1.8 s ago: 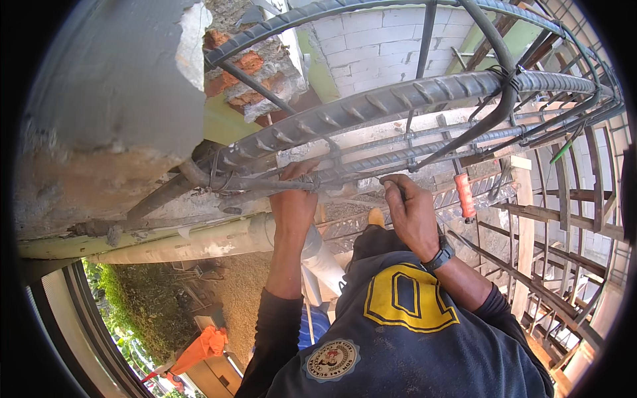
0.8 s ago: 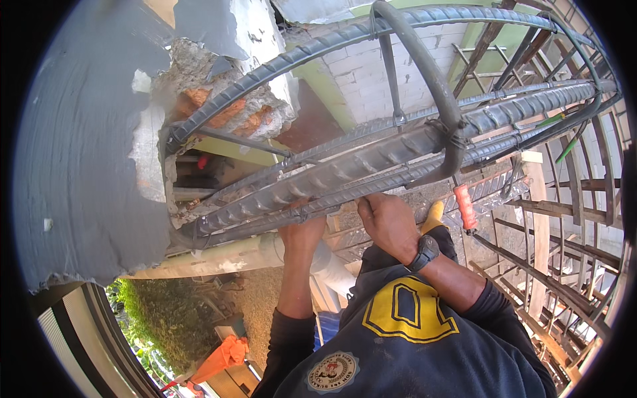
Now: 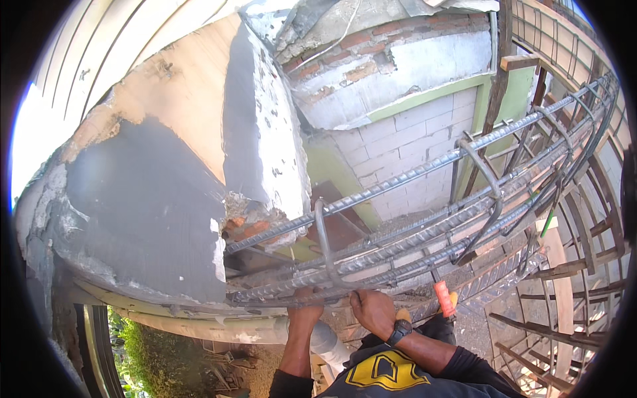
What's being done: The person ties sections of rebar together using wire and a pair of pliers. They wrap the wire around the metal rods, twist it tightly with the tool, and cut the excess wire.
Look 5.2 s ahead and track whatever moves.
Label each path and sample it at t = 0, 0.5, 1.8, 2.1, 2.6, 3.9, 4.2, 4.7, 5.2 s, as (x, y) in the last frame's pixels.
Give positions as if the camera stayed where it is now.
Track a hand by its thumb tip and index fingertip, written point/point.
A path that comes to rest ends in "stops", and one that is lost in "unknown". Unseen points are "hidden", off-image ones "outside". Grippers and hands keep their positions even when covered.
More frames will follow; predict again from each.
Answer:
thin tie wire: hidden hidden (341, 294) (331, 291) (343, 290) (338, 290) (343, 292) (345, 285) (354, 286)
left hand: (318, 288)/(316, 291) (322, 286)/(310, 284) (341, 285)/(336, 277) (338, 286)/(333, 278) (334, 284)/(334, 281) (330, 283)/(330, 277) (333, 288)/(330, 279) (337, 286)/(337, 279) (342, 285)/(342, 278)
right hand: (353, 296)/(358, 299) (355, 304)/(361, 302) (340, 287)/(348, 283) (328, 288)/(340, 283) (351, 284)/(345, 275) (351, 283)/(341, 281) (353, 283)/(340, 282) (357, 279)/(346, 274) (356, 279)/(358, 276)

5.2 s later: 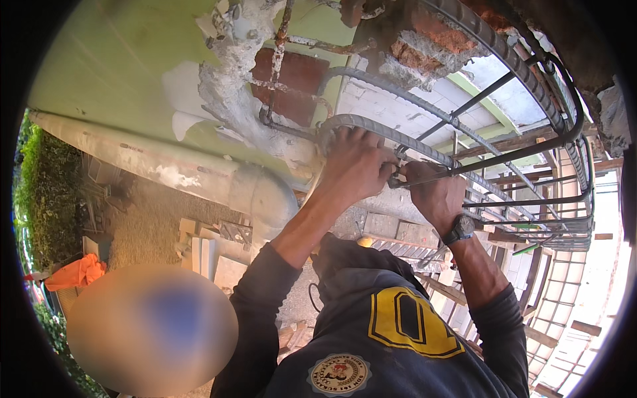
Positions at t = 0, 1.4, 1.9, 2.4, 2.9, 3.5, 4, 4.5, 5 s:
green-handled pliers: (532, 248) (532, 245) (574, 264) (493, 271) (457, 208) (456, 201) (447, 194) (445, 189) (441, 188)
thin tie wire: (400, 179) (374, 175) (372, 168) (389, 178) (401, 175) (410, 179) (405, 176) (405, 175) (398, 171)
left hand: (387, 169)/(389, 161) (375, 170)/(376, 145) (368, 168)/(374, 147) (382, 168)/(385, 163) (390, 166)/(394, 167) (401, 173)/(402, 164) (397, 181)/(394, 173) (392, 175)/(395, 171) (388, 162)/(392, 162)
right hand: (411, 173)/(411, 170) (532, 240)/(529, 239) (570, 267)/(563, 269) (486, 304)/(485, 294) (471, 251)/(470, 232) (478, 243)/(472, 226) (470, 242)/(462, 224) (470, 232)/(461, 211) (466, 232)/(454, 213)

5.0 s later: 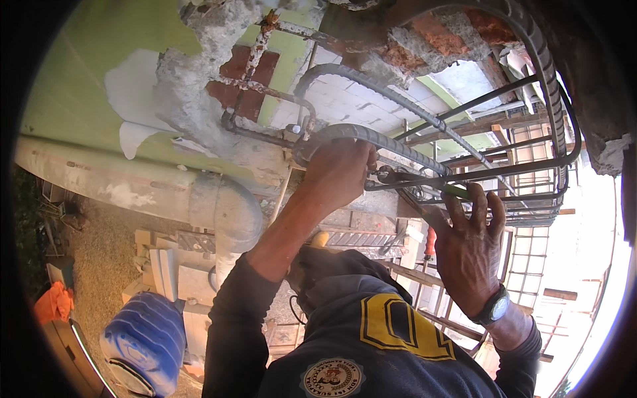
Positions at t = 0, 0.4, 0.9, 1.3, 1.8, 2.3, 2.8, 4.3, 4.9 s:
green-handled pliers: (422, 189) (414, 188) (409, 194) (414, 204) (409, 198) (415, 199) (417, 198) (418, 210) (423, 204)
left hand: (362, 163)/(366, 163) (363, 162)/(365, 157) (362, 159)/(364, 157) (358, 160)/(362, 152) (358, 167)/(350, 152) stops
right hand: (449, 230)/(437, 213) (438, 229)/(433, 203) (435, 225)/(435, 197) (436, 219)/(434, 221) (438, 235)/(448, 205) (432, 226)/(445, 214) (436, 223)/(450, 217) (434, 245)/(440, 239) (448, 210)/(438, 221)

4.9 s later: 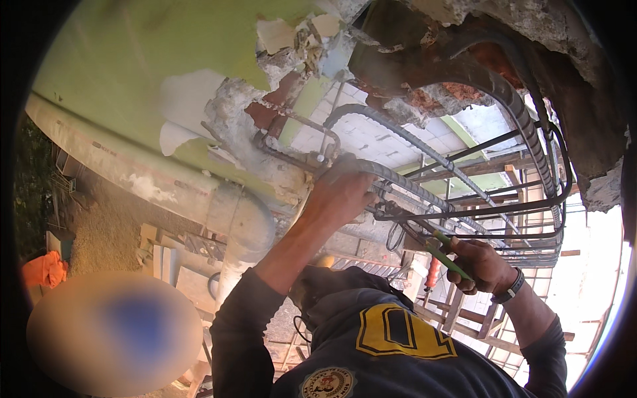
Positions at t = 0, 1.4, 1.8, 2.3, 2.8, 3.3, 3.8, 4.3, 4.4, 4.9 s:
green-handled pliers: (428, 237) (419, 235) (425, 251) (426, 234) (417, 254) (424, 239) (421, 235) (427, 251) (425, 244) (428, 250)
right hand: (451, 245)/(440, 255) (439, 259)/(445, 256) (451, 248)/(431, 276) (445, 255)/(450, 247) (438, 270)/(427, 283) (444, 266)/(438, 256) (440, 264)/(435, 251) (440, 270)/(440, 279) (437, 265)/(434, 271) (451, 247)/(438, 269)

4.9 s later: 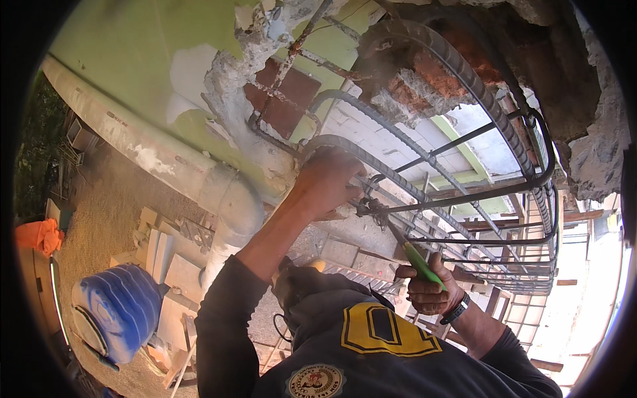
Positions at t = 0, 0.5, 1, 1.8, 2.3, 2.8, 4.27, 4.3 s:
green-handled pliers: (410, 251) (405, 236) (411, 247) (398, 305) (429, 298) (416, 277) (410, 280) (412, 280)
left hand: (357, 191)/(356, 175) (349, 188)/(349, 171) (352, 190)/(353, 176) (408, 310)/(385, 277) (433, 262)/(412, 264) (407, 206)/(426, 209) (431, 174)/(434, 165) (434, 174)/(437, 165)
right hand: (434, 250)/(419, 272) (422, 265)/(420, 265) (435, 263)/(426, 273) (405, 320)/(398, 288) (415, 314)/(419, 302) (399, 284)/(398, 273) (394, 285)/(387, 280) (395, 285)/(387, 279)

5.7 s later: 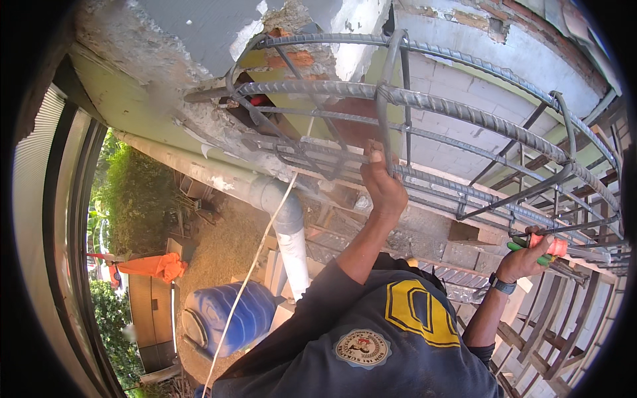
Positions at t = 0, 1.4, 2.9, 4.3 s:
green-handled pliers: (545, 261) (545, 253) (504, 315) hidden
orange-handled metal tool: (553, 246) (555, 243) (505, 312) hidden
left hand: (374, 148)/(385, 163) (364, 143)/(383, 160) (389, 203)/(375, 192) (385, 182)/(376, 181)
right hand: (549, 236)/(554, 232) (549, 230)/(543, 226) (490, 308)/(498, 312) (495, 236)/(488, 249)

